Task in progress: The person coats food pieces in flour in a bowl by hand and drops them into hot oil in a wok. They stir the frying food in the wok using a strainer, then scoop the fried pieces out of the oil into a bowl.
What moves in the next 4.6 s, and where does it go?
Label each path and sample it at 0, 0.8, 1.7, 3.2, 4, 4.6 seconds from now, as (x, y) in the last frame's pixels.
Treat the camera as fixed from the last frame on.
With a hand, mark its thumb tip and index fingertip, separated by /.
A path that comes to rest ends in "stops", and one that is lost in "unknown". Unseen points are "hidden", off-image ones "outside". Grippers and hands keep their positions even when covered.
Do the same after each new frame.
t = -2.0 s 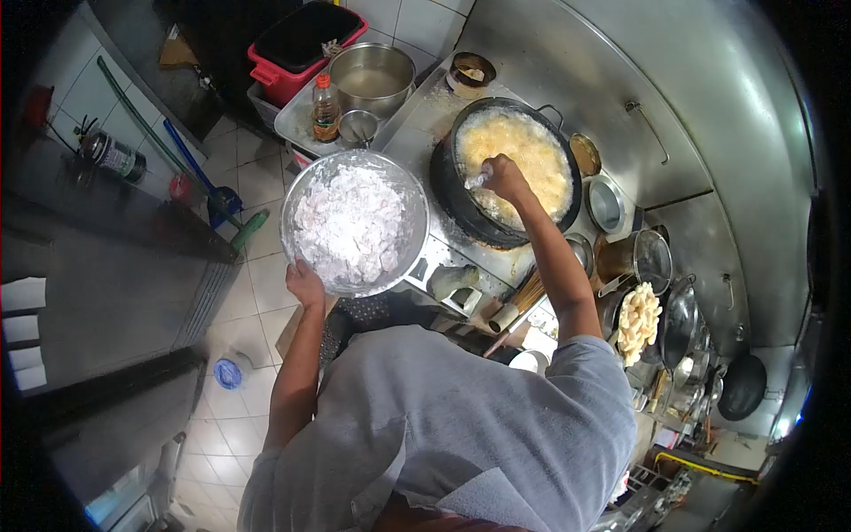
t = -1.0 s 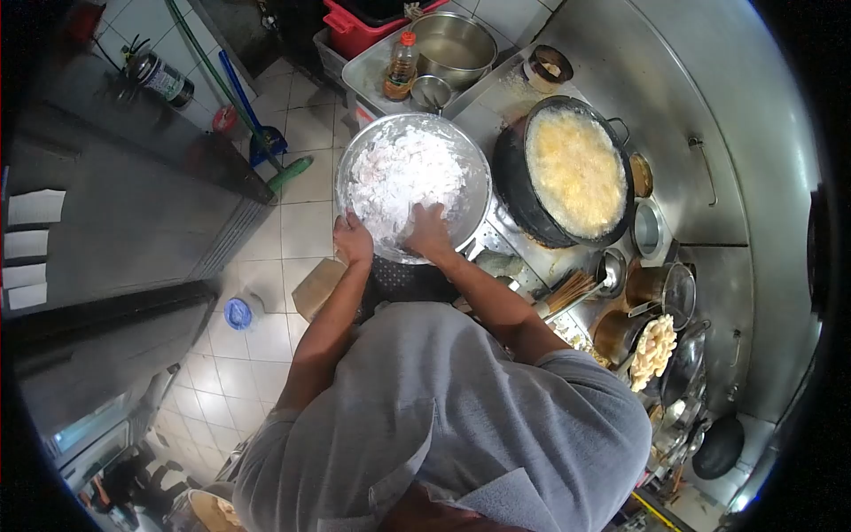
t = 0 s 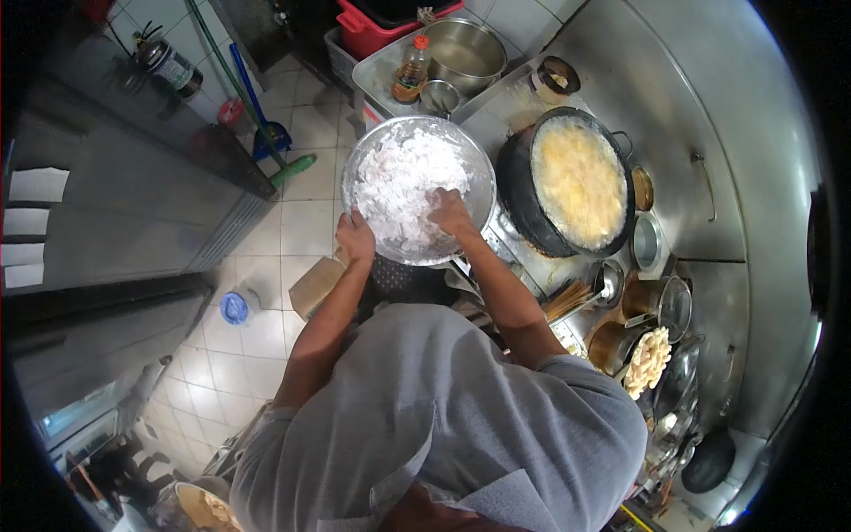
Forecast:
handful of floured food pieces: (433, 199) (425, 189) (557, 180) hidden hidden hidden
right hand: (423, 215)/(429, 186) (414, 190)/(421, 181) (557, 185)/(562, 178) (387, 236)/(424, 201) (433, 168)/(436, 158) (440, 189)/(446, 179)

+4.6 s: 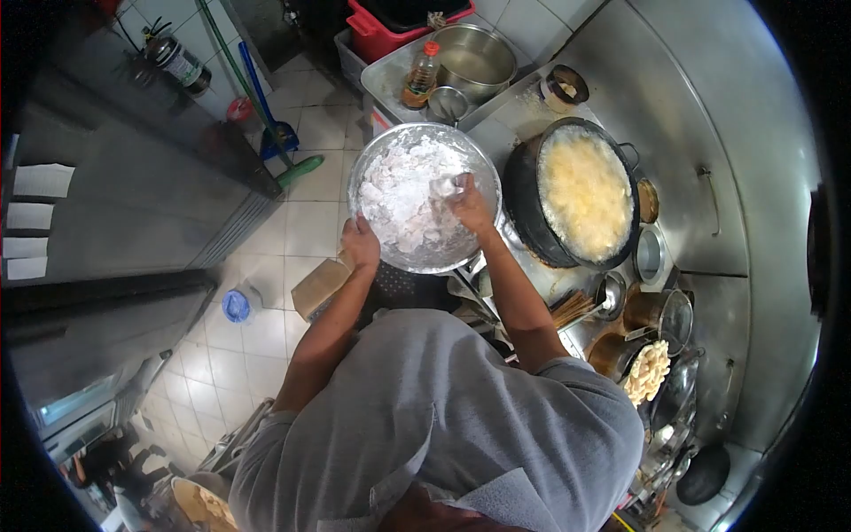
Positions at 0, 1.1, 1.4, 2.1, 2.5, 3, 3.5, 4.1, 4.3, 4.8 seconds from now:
handful of floured food pieces: (448, 186) (474, 199) (576, 170) hidden hidden hidden hidden hidden hidden hidden
handful of floured food pieces: hidden hidden hidden hidden hidden hidden (452, 187) (452, 184) (439, 189) (426, 195)
right hand: (446, 197)/(452, 187) (470, 211)/(479, 192) (568, 177)/(580, 168) (602, 168)/(606, 158) (443, 206)/(465, 182) (425, 194)/(440, 186) (440, 195)/(443, 181) (441, 197)/(445, 182) (435, 202)/(439, 179) (420, 214)/(419, 193)

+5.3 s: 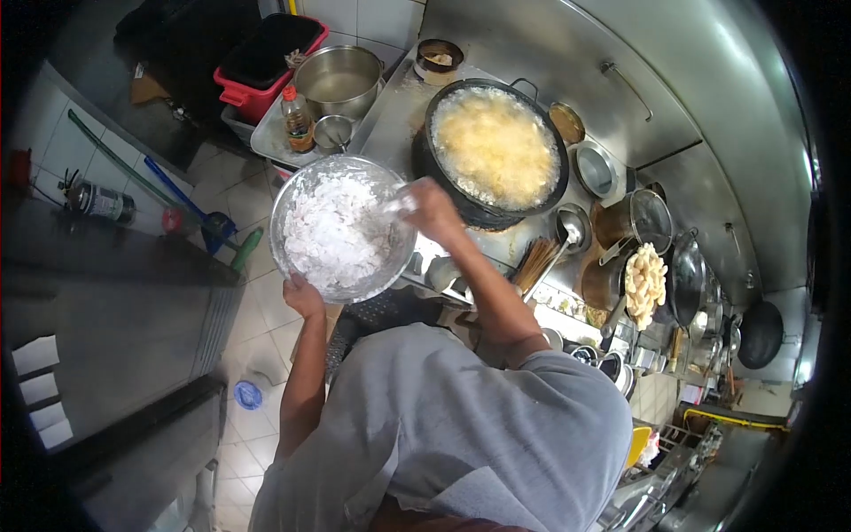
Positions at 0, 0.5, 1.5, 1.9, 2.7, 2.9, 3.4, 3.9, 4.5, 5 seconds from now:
handful of floured food pieces: (398, 203) (487, 176) (540, 141) (463, 151) hidden hidden hidden hidden hidden hidden
handful of floured food pieces: hidden hidden hidden hidden hidden hidden (359, 203) (361, 209) (359, 200) (525, 154)
right hand: (401, 213)/(402, 195) (490, 181)/(489, 169) (534, 140)/(538, 136) (472, 144)/(468, 142) (337, 243)/(359, 218) (337, 227)/(357, 203) (350, 213)/(359, 193) (352, 217)/(353, 201) (357, 205)/(364, 200) (528, 157)/(532, 148)

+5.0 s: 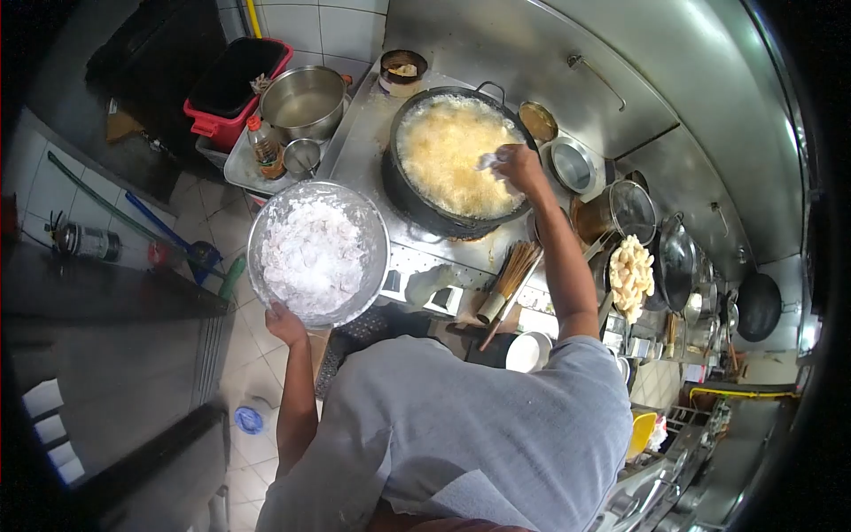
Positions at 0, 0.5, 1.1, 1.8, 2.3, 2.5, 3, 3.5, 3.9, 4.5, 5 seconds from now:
handful of floured food pieces: (492, 162) (529, 141) (512, 104) hidden hidden hidden hidden hidden hidden hidden hidden
handful of floured food pieces: hidden hidden hidden hidden hidden hidden hidden (318, 230) (310, 246) (324, 239) (404, 112)
right hand: (495, 164)/(498, 154) (525, 140)/(530, 135) (517, 102)/(512, 96) (491, 88)/(489, 86) (327, 228)/(330, 209) (315, 238)/(323, 221) (316, 257)/(323, 235) (312, 241)/(307, 225) (309, 253)/(299, 238) (328, 245)/(323, 228) (408, 118)/(405, 100)

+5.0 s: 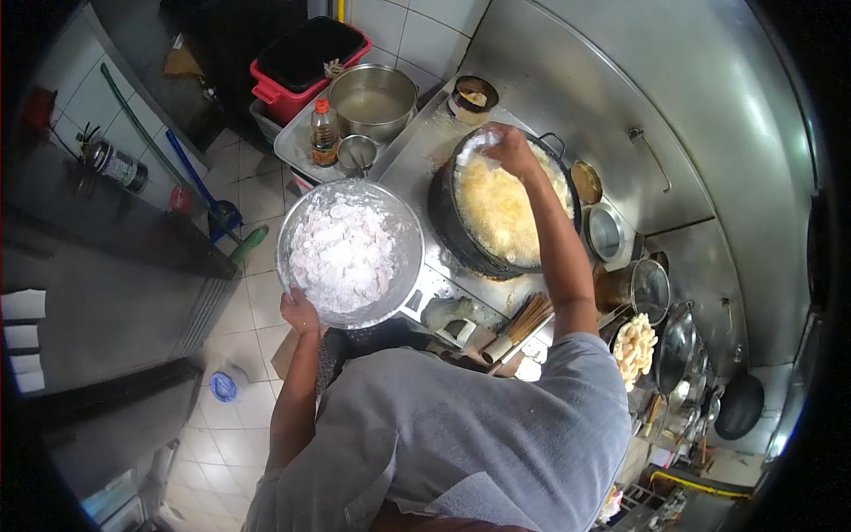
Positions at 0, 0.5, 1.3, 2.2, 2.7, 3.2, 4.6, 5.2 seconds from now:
handful of floured food pieces: (476, 144) (502, 143) hidden hidden hidden hidden hidden hidden
handful of floured food pieces: hidden hidden hidden (357, 230) (358, 243) (382, 234) hidden hidden
right hand: (479, 151)/(480, 133) (499, 144)/(499, 127) (421, 234)/(417, 222) (351, 241)/(359, 216) (354, 257)/(354, 240) (378, 246)/(379, 229) (372, 279)/(368, 256) (372, 271)/(368, 263)

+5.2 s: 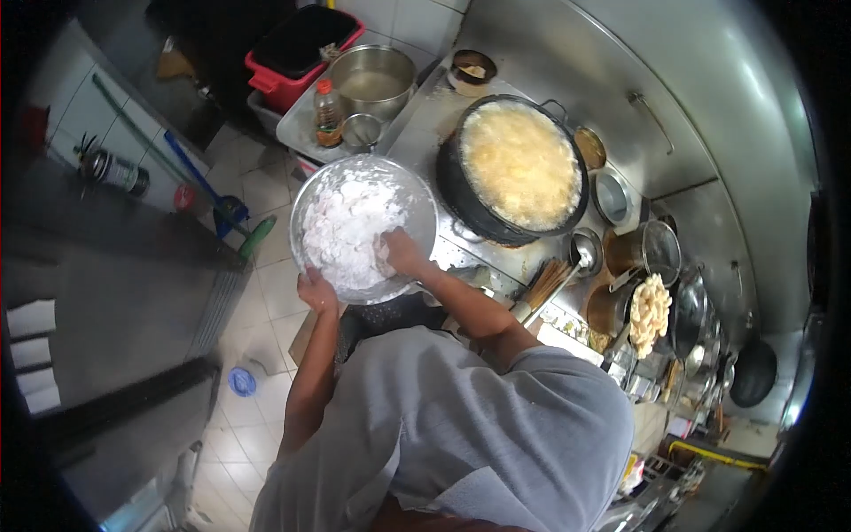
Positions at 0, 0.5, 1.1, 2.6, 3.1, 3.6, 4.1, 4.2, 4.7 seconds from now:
handful of floured food pieces: (382, 251) (424, 212) (560, 186) hidden hidden hidden hidden hidden hidden
handful of floured food pieces: hidden hidden hidden (385, 246) (380, 246) (471, 141) hidden hidden hidden
left hand: (309, 264)/(313, 272) (309, 264)/(313, 273) (308, 264)/(309, 273) (308, 266)/(312, 273) (308, 264)/(312, 271) (308, 266)/(313, 274) (310, 268)/(302, 262) (314, 269)/(307, 256) (310, 270)/(314, 253)
right hand: (387, 245)/(382, 238) (425, 225)/(426, 204) (558, 191)/(561, 182) (385, 243)/(384, 237) (384, 249)/(377, 238) (468, 151)/(471, 138) (472, 198)/(475, 191) (447, 231)/(451, 224) (422, 304)/(433, 300)

